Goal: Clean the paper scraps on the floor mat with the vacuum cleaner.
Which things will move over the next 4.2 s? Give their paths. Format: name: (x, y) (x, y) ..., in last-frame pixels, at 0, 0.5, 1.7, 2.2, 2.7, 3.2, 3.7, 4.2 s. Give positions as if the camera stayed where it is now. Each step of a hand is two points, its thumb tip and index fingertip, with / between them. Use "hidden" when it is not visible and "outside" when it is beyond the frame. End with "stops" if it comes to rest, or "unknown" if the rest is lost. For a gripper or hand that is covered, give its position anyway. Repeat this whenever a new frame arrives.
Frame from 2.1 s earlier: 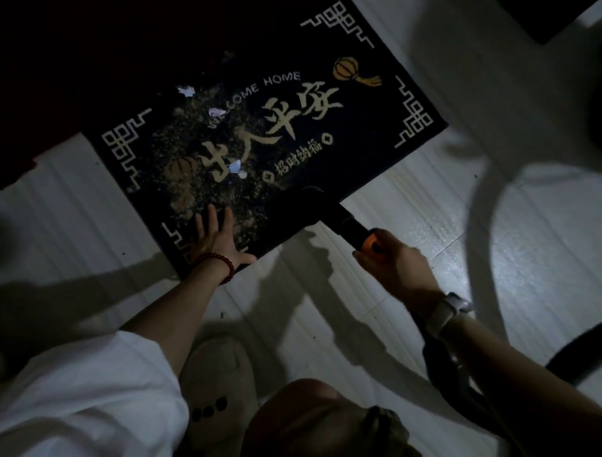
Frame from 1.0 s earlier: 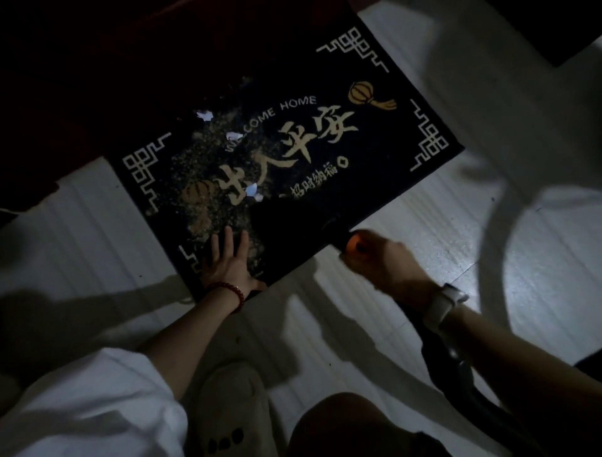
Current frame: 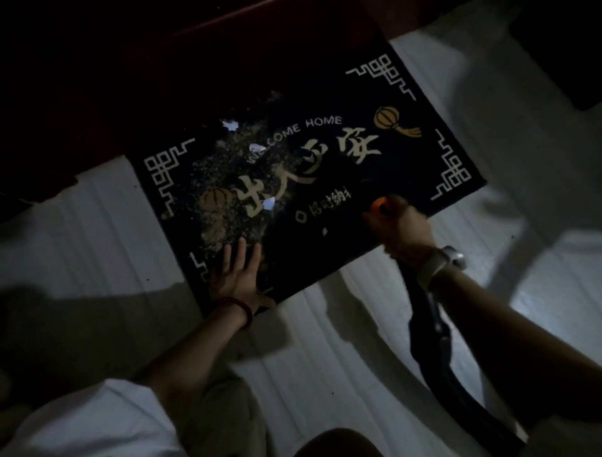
black vacuum hose with orange handle and nozzle: (379, 206) (344, 226) (331, 184) (281, 213) (332, 197) (358, 275) (386, 315) (404, 290)
right hand: (363, 211)/(376, 202) (326, 234)/(336, 225) (314, 191)/(323, 183) (267, 221)/(275, 208) (315, 202)/(324, 196) (344, 284)/(351, 265) (370, 320)/(377, 291) (388, 297)/(394, 272)

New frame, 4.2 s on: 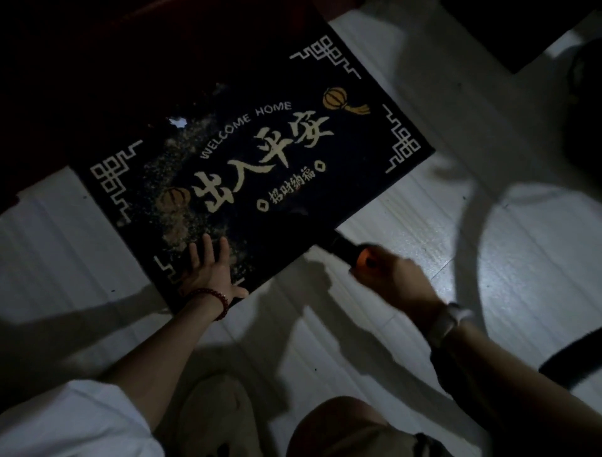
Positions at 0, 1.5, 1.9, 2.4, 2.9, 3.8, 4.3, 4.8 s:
black vacuum hose with orange handle and nozzle: (365, 259) (316, 287) (315, 289) (382, 219) (401, 225) (367, 225) (326, 190) (302, 95)
left hand: (247, 287)/(221, 235) (283, 230)/(282, 207) (284, 199)/(282, 194) (277, 256)/(257, 206) (277, 254)/(257, 202) (278, 253)/(258, 202) (270, 246)/(258, 203) (202, 244)/(146, 203)
right hand: (350, 268)/(354, 244) (317, 301)/(320, 264) (315, 293)/(318, 265) (374, 227)/(393, 197) (388, 231)/(396, 211) (359, 238)/(377, 226) (331, 217)/(348, 195) (298, 118)/(320, 122)

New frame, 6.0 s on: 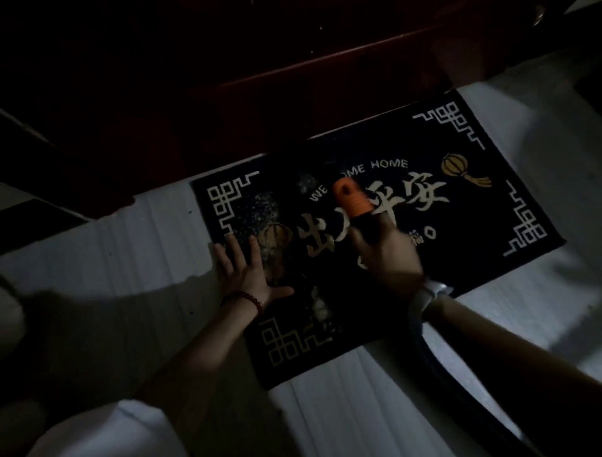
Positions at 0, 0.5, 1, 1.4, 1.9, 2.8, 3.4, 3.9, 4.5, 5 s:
black vacuum hose with orange handle and nozzle: (352, 197) (351, 192) (298, 251) (392, 182) (373, 205) (407, 191) (364, 211) (362, 210) (410, 169) (380, 184)
left hand: (294, 288)/(251, 232) (276, 270)/(253, 234) (250, 282)/(228, 238) (256, 283)/(240, 227) (256, 281)/(238, 227) (279, 279)/(238, 227) stops
right hand: (350, 226)/(365, 215) (347, 220)/(364, 209) (305, 277)/(324, 256) (393, 208)/(406, 206) (366, 219)/(379, 181) (397, 202)/(410, 179) (357, 224)/(366, 193) (362, 225)/(368, 187) (401, 183)/(416, 158) (373, 198)/(385, 174)

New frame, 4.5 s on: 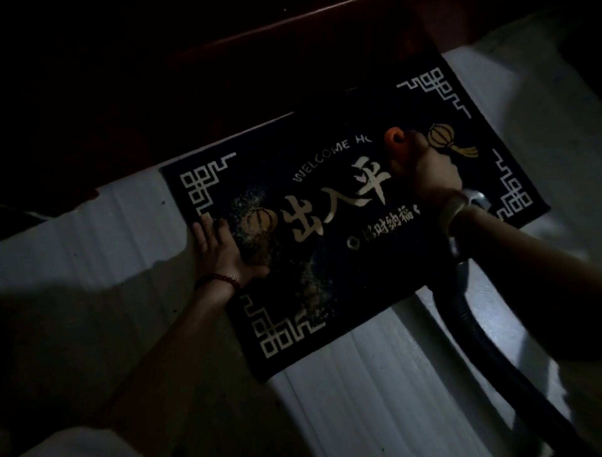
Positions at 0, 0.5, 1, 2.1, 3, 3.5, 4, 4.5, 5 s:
black vacuum hose with orange handle and nozzle: (397, 142) (366, 160) (302, 238) (328, 261) (338, 224) (342, 208) (308, 252) (346, 236) (328, 296)
left hand: (267, 265)/(218, 215) (267, 267)/(219, 214) (223, 257)/(190, 207) (223, 263)/(192, 210) (222, 260)/(196, 216) (223, 259)/(197, 216) (223, 258)/(199, 222) (246, 287)/(211, 237) (239, 288)/(210, 234)
right hand: (388, 158)/(402, 130) (359, 176)/(371, 149) (299, 253)/(302, 206) (318, 278)/(320, 233) (331, 241)/(334, 203) (334, 223)/(339, 188) (300, 269)/(306, 229) (335, 241)/(348, 202) (307, 299)/(312, 256)

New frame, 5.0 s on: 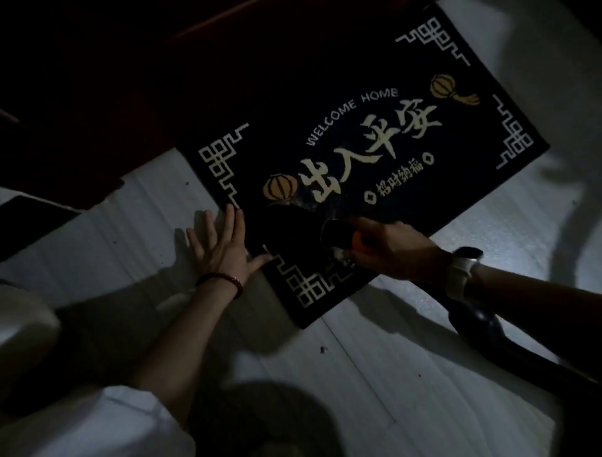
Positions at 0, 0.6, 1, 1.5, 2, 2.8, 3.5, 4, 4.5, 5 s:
black vacuum hose with orange handle and nozzle: (361, 242) (409, 220) (406, 223) (400, 234) (372, 205) (337, 256) (366, 183) (314, 180) (349, 301) (381, 313)
left hand: (272, 251)/(237, 205) (274, 265)/(239, 209) (269, 281)/(239, 210) (280, 267)/(239, 207) (282, 265)/(238, 209) (280, 262)/(240, 211) (281, 262)/(240, 211) (278, 270)/(238, 211) (269, 269)/(237, 212) (270, 267)/(262, 228)
right hand: (343, 246)/(341, 209) (392, 222)/(399, 196) (387, 226)/(394, 197) (380, 236)/(387, 207) (346, 206)/(347, 160) (308, 257)/(314, 222) (334, 186)/(350, 162) (284, 183)/(299, 156) (320, 306)/(323, 263) (360, 317)/(350, 270)

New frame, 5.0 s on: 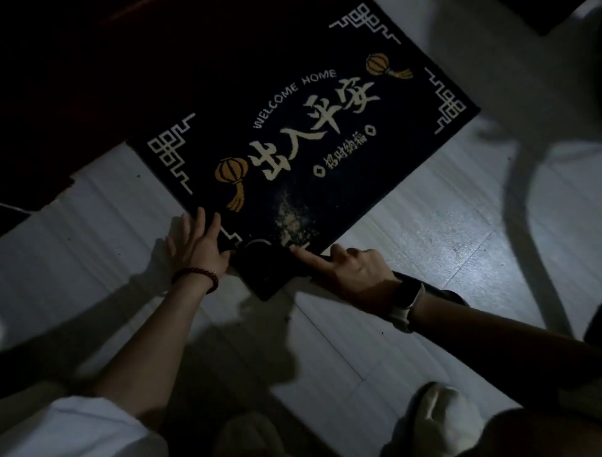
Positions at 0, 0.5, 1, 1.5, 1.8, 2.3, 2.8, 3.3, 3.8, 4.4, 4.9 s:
black vacuum hose with orange handle and nozzle: (329, 269) (385, 247) (380, 260) (413, 233) (406, 255) (406, 243) (394, 262) (394, 263) (395, 216) (385, 212) (375, 218)
left hand: (228, 247)/(216, 210) (236, 246)/(216, 213) (251, 253)/(229, 219) (258, 255)/(229, 220) stops
right hand: (312, 278)/(294, 231) (363, 251)/(363, 205) (373, 272)/(381, 245) (402, 245)/(423, 234) (397, 264)/(415, 248) (391, 254)/(405, 240) (386, 276)/(398, 255) (385, 273)/(398, 253) (383, 229)/(400, 217) (375, 223)/(390, 208) (363, 232)/(376, 210)

